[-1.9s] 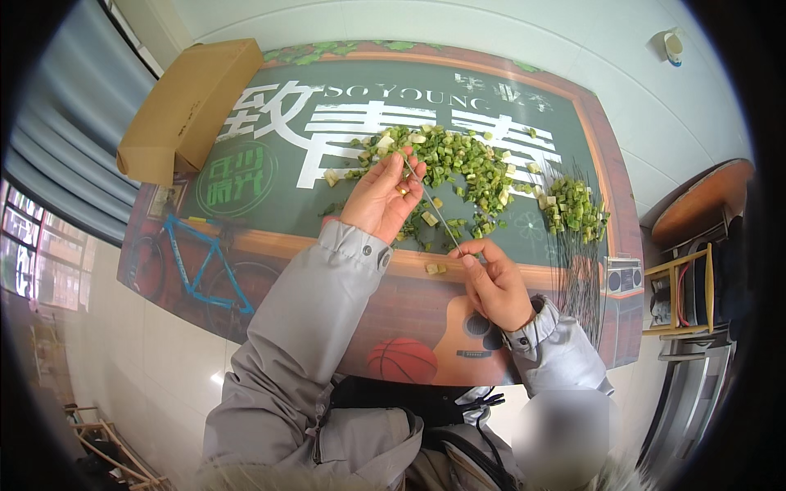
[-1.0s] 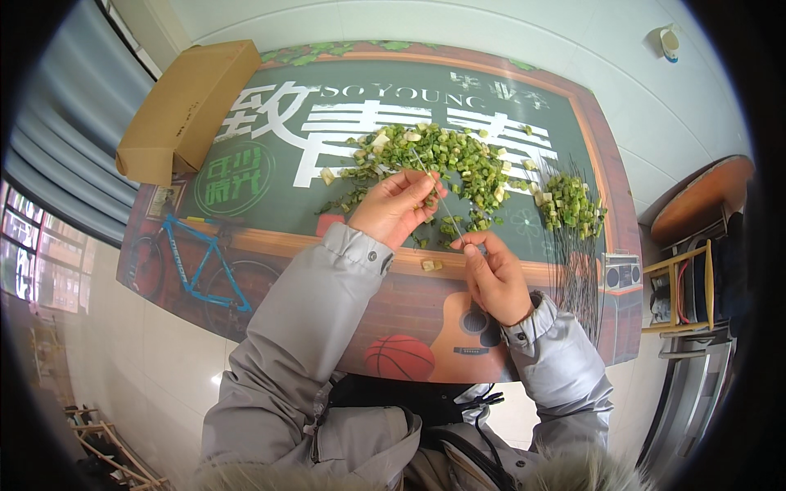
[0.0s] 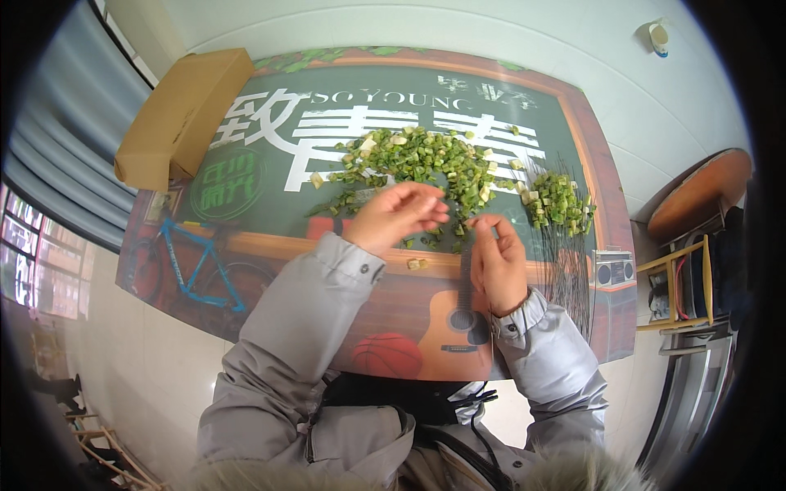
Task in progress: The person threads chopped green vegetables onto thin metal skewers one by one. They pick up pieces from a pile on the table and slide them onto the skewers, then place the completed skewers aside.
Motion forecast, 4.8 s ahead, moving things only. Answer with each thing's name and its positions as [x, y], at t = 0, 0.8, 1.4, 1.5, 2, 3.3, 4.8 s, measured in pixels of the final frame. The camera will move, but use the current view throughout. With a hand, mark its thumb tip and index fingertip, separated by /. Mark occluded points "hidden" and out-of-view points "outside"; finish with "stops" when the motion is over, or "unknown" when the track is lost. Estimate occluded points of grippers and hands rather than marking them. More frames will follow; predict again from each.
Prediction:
thin metal skewer: [478, 223] [488, 217] [468, 224] [443, 242] [441, 246] [443, 249] hidden
chopped green vegetable piece: hidden hidden [407, 164] [388, 160] [386, 157] [396, 169] [437, 198]
left hand: [430, 198]/[437, 199] [427, 166]/[436, 159] [400, 166]/[407, 160] [380, 160]/[392, 159] [374, 158]/[385, 158] [389, 170]/[397, 169] [429, 198]/[444, 196]
right hand: [482, 224]/[472, 228] [494, 213]/[482, 216] [473, 225]/[461, 229] [450, 249]/[442, 250] [447, 252]/[439, 257] [448, 255]/[443, 258] unknown

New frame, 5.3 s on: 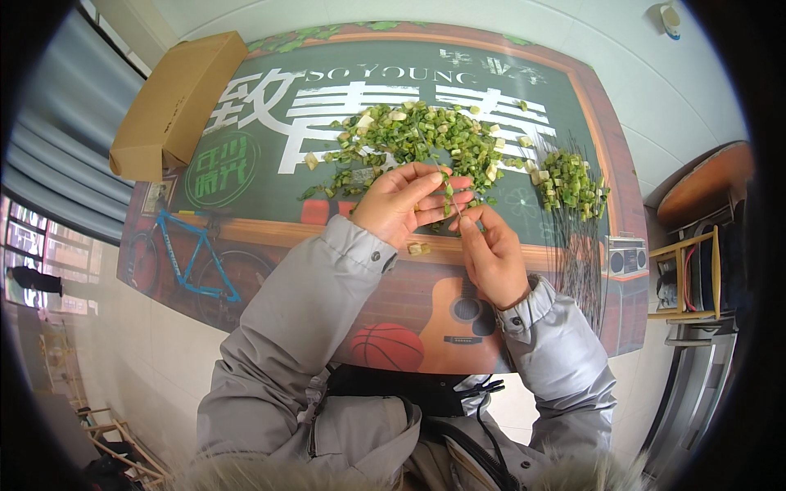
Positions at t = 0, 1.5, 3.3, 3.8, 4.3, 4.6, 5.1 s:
thin metal skewer: [459, 217] [482, 206] [455, 224] [455, 224] [456, 224] [457, 223] [481, 208]
chopped green vegetable piece: hidden [409, 140] [425, 165] [424, 166] [428, 171] [429, 170] hidden
left hand: [433, 173]/[447, 173] [396, 143]/[407, 134] [416, 163]/[426, 165] [416, 161]/[429, 165] [420, 165]/[433, 168] [421, 167]/[433, 170] [416, 125]/[414, 121]
right hand: [466, 222]/[459, 229] [487, 205]/[475, 214] [460, 229]/[453, 238] [461, 229]/[451, 234] [462, 228]/[452, 234] [463, 226]/[454, 234] [485, 204]/[473, 212]

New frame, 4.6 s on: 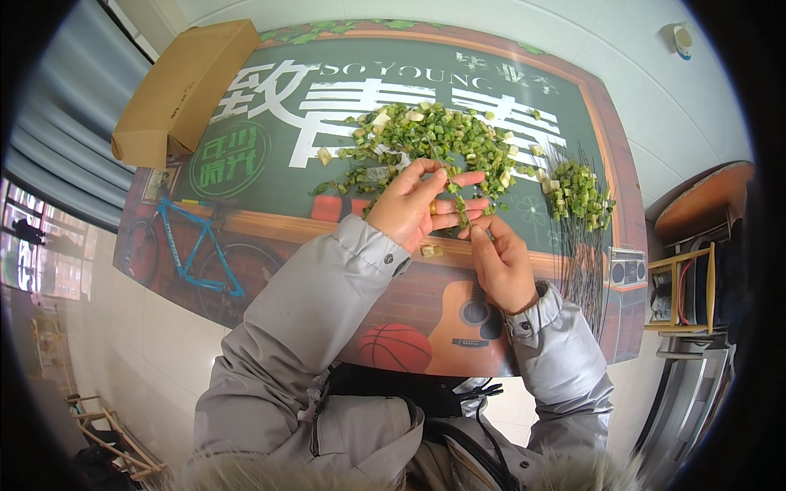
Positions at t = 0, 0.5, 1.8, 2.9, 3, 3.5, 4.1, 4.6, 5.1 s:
thin metal skewer: [470, 227] [495, 213] [460, 231] [465, 231] [466, 229] [466, 228] [459, 228] [514, 228] [602, 242]
chopped green vegetable piece: hidden hidden [404, 132] [425, 152] [433, 156] [431, 153] [429, 145] hidden hidden
left hand: [440, 170]/[451, 173] [434, 127]/[432, 123] [394, 137]/[408, 133] [415, 151]/[430, 152] [422, 155]/[435, 157] [423, 154]/[435, 154] [417, 145]/[428, 146] [417, 133]/[411, 138] [394, 121]/[393, 119]
right hand: [477, 231]/[467, 238] [499, 210]/[486, 217] [467, 236]/[455, 244] [468, 237]/[457, 244] [469, 236]/[460, 244] [470, 233]/[460, 239] [465, 239]/[462, 243] [520, 203]/[514, 211] [602, 229]/[602, 235]

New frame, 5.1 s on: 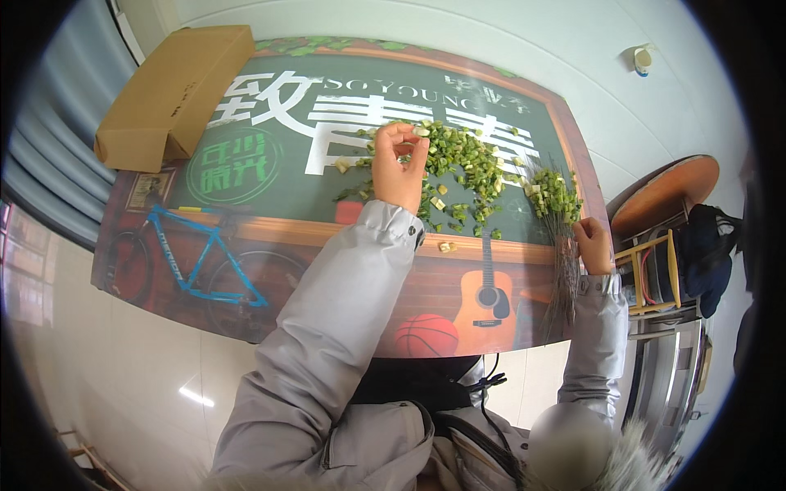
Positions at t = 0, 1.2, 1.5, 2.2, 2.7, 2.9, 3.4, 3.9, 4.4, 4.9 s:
thin metal skewer: hidden hidden [583, 218] [515, 204] [522, 200] [522, 199] [498, 217] [481, 237] [481, 233] [486, 229]
chopped green vegetable piece: hidden hidden hidden hidden hidden hidden [447, 164] [438, 165] [445, 168] [469, 185]
left hand: [417, 135]/[413, 133] [414, 142]/[419, 143] [417, 146]/[423, 147] [425, 149]/[430, 153] [446, 177]/[449, 170] [441, 171]/[445, 166] [443, 166]/[445, 166] [436, 165]/[441, 168] [441, 170]/[447, 172] [465, 189]/[470, 190]
right hand: [574, 223]/[573, 228] [603, 225]/[603, 233] [588, 212]/[581, 211] [519, 202]/[516, 211] [524, 195]/[522, 215] [524, 194]/[520, 215] [501, 217]/[495, 229] [483, 244]/[480, 240] [485, 240]/[480, 237] [489, 235]/[485, 233]

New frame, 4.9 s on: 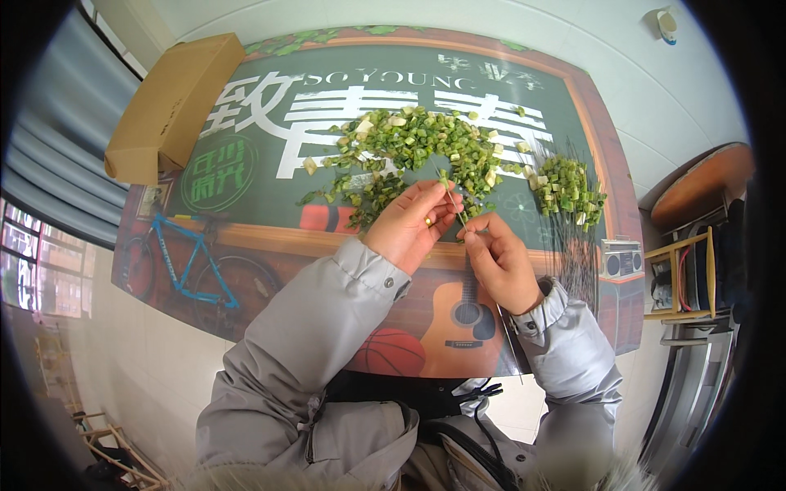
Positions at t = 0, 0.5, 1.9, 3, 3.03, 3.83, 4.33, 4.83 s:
thin metal skewer: [468, 233] [473, 228] [506, 215] [501, 217] [500, 217] [467, 240] [470, 240] [473, 233]
chopped green vegetable piece: [443, 182] [468, 206] [505, 194] [497, 199] [496, 200] [460, 232] [464, 232] [468, 223]
pale green vegetable piece: hidden hidden hidden [457, 158] [456, 158] [409, 148] [414, 149] [439, 168]
left hand: [437, 186]/[447, 187] [457, 209]/[466, 206] [443, 182]/[449, 185] [452, 166]/[452, 161] [449, 168]/[451, 163] [397, 146]/[407, 152] [401, 148]/[412, 151] [428, 167]/[437, 168]
right hand: [470, 241]/[467, 238] [474, 236]/[475, 237] [508, 207]/[503, 214] [500, 211]/[496, 220] [498, 213]/[494, 222] [465, 248]/[471, 255] [469, 242]/[475, 252] [473, 239]/[478, 247]

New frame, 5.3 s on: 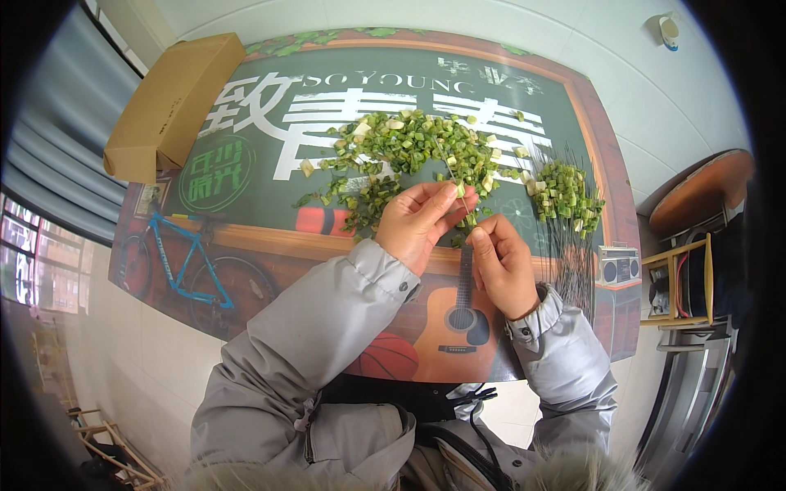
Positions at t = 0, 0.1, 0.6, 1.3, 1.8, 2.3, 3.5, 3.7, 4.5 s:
thin metal skewer: [475, 230] [477, 229] [479, 229] [480, 227] [475, 229] [473, 232] [512, 220] stops
chopped green vegetable piece: [472, 220] [472, 220] [474, 219] [476, 218] [470, 213] [468, 219] [509, 204] [509, 206] [506, 200]
pale green vegetable piece: [459, 190] [464, 194] [467, 196] [471, 201] [465, 195] [461, 198] [507, 186] [507, 186] [504, 180]
left hand: [446, 187]/[457, 188] [450, 192]/[462, 192] [454, 194]/[464, 199] [458, 199]/[466, 200] [452, 193]/[459, 191] [448, 196]/[454, 190] [487, 241]/[488, 251] [430, 191]/[425, 173] [415, 159]/[414, 151]
right hand: [478, 231]/[476, 242] [480, 232]/[477, 244] [481, 232]/[478, 243] [485, 229]/[480, 240] [479, 232]/[476, 243] [474, 238]/[473, 245] [516, 215]/[512, 231] [516, 216]/[511, 232] [512, 207]/[504, 223]

